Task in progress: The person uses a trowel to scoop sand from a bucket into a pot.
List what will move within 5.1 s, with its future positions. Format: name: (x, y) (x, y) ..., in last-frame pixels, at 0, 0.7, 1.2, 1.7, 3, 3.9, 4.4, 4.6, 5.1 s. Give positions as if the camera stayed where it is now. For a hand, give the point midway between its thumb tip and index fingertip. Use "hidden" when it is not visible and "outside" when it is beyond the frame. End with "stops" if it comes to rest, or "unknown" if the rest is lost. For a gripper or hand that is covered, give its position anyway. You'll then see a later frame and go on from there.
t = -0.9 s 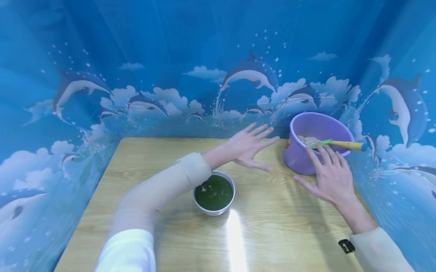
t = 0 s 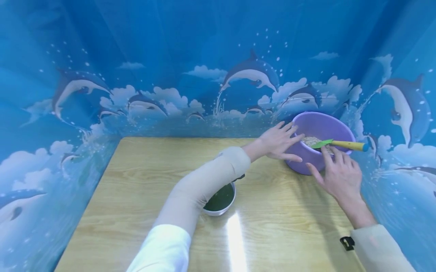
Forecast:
purple plastic bucket: (318, 141) (319, 142) (317, 142) (312, 142) (296, 145) (284, 147) (277, 147) (274, 148) (266, 148)
green trowel with yellow handle: (334, 142) (334, 142) (331, 141) (327, 141) (310, 143) (299, 144) (292, 145) (289, 145) (281, 145)
left hand: (303, 147) (305, 149) (300, 149) (296, 152) (281, 157) (269, 161) (263, 162) (261, 163) (251, 165)
right hand: (316, 155) (320, 150) (320, 149) (315, 150) (301, 154) (288, 157) (281, 158) (278, 159) (271, 160)

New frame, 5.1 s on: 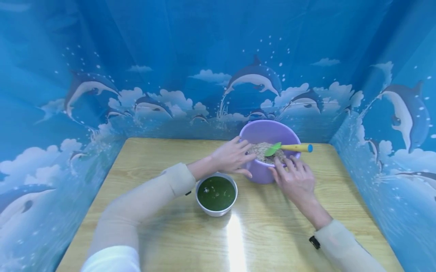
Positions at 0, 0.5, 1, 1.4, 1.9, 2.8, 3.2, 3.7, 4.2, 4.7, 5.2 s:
green trowel with yellow handle: (283, 147) (276, 147) (275, 147) (276, 147) (276, 147) (276, 147) (276, 147) (275, 146) (272, 143) (266, 139) (263, 135)
left hand: (253, 167) (247, 168) (247, 167) (248, 157) (246, 149) unknown
right hand: (273, 162) (267, 162) (266, 163) (266, 160) (266, 153) (281, 150) (287, 148) (290, 147) (285, 139) (273, 131) (269, 128)

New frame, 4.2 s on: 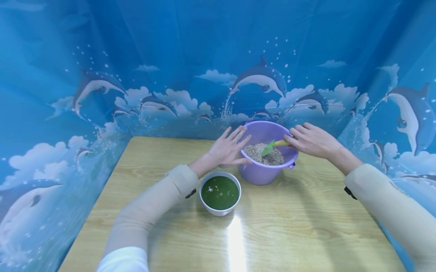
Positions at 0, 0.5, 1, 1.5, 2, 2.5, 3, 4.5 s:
green trowel with yellow handle: (277, 144) (271, 139) (268, 135) (267, 135) (270, 133) (273, 133) (273, 137) (276, 137)
right hand: (290, 139) (278, 132) (273, 128) (270, 129) (274, 130) (275, 133) (274, 136) (276, 137)

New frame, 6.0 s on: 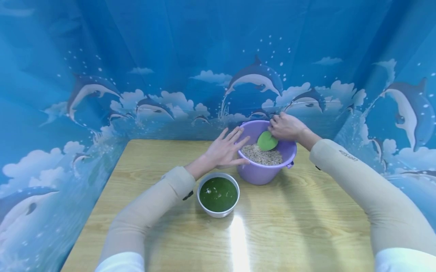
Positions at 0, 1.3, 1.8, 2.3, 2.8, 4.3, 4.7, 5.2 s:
green trowel with yellow handle: (274, 133) (269, 141) (267, 146) (264, 149) (265, 151) (272, 146) stops
right hand: (274, 130) (269, 140) (265, 145) (262, 149) (262, 151) (273, 146) stops

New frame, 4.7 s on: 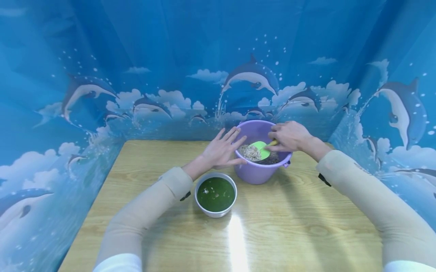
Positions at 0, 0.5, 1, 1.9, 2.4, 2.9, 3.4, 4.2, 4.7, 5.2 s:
green trowel with yellow handle: (270, 145) (270, 145) (271, 144) (271, 142) (271, 141) (269, 142) (264, 147) (251, 156) (247, 159) (244, 162)
right hand: (270, 146) (271, 145) (271, 145) (272, 143) (273, 142) (272, 144) (266, 148) (252, 156) (246, 159) (243, 162)

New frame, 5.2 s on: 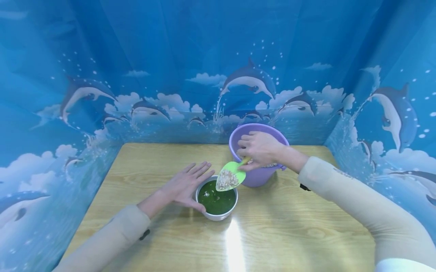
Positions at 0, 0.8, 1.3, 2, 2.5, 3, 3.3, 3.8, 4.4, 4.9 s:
green trowel with yellow handle: (242, 164) (240, 167) (239, 167) (239, 166) (242, 165) (249, 163) (257, 160) (268, 148) (275, 132) (274, 129)
right hand: (241, 164) (237, 168) (236, 167) (237, 165) (237, 165) (245, 163) (256, 160) (271, 147) (277, 131) (274, 129)

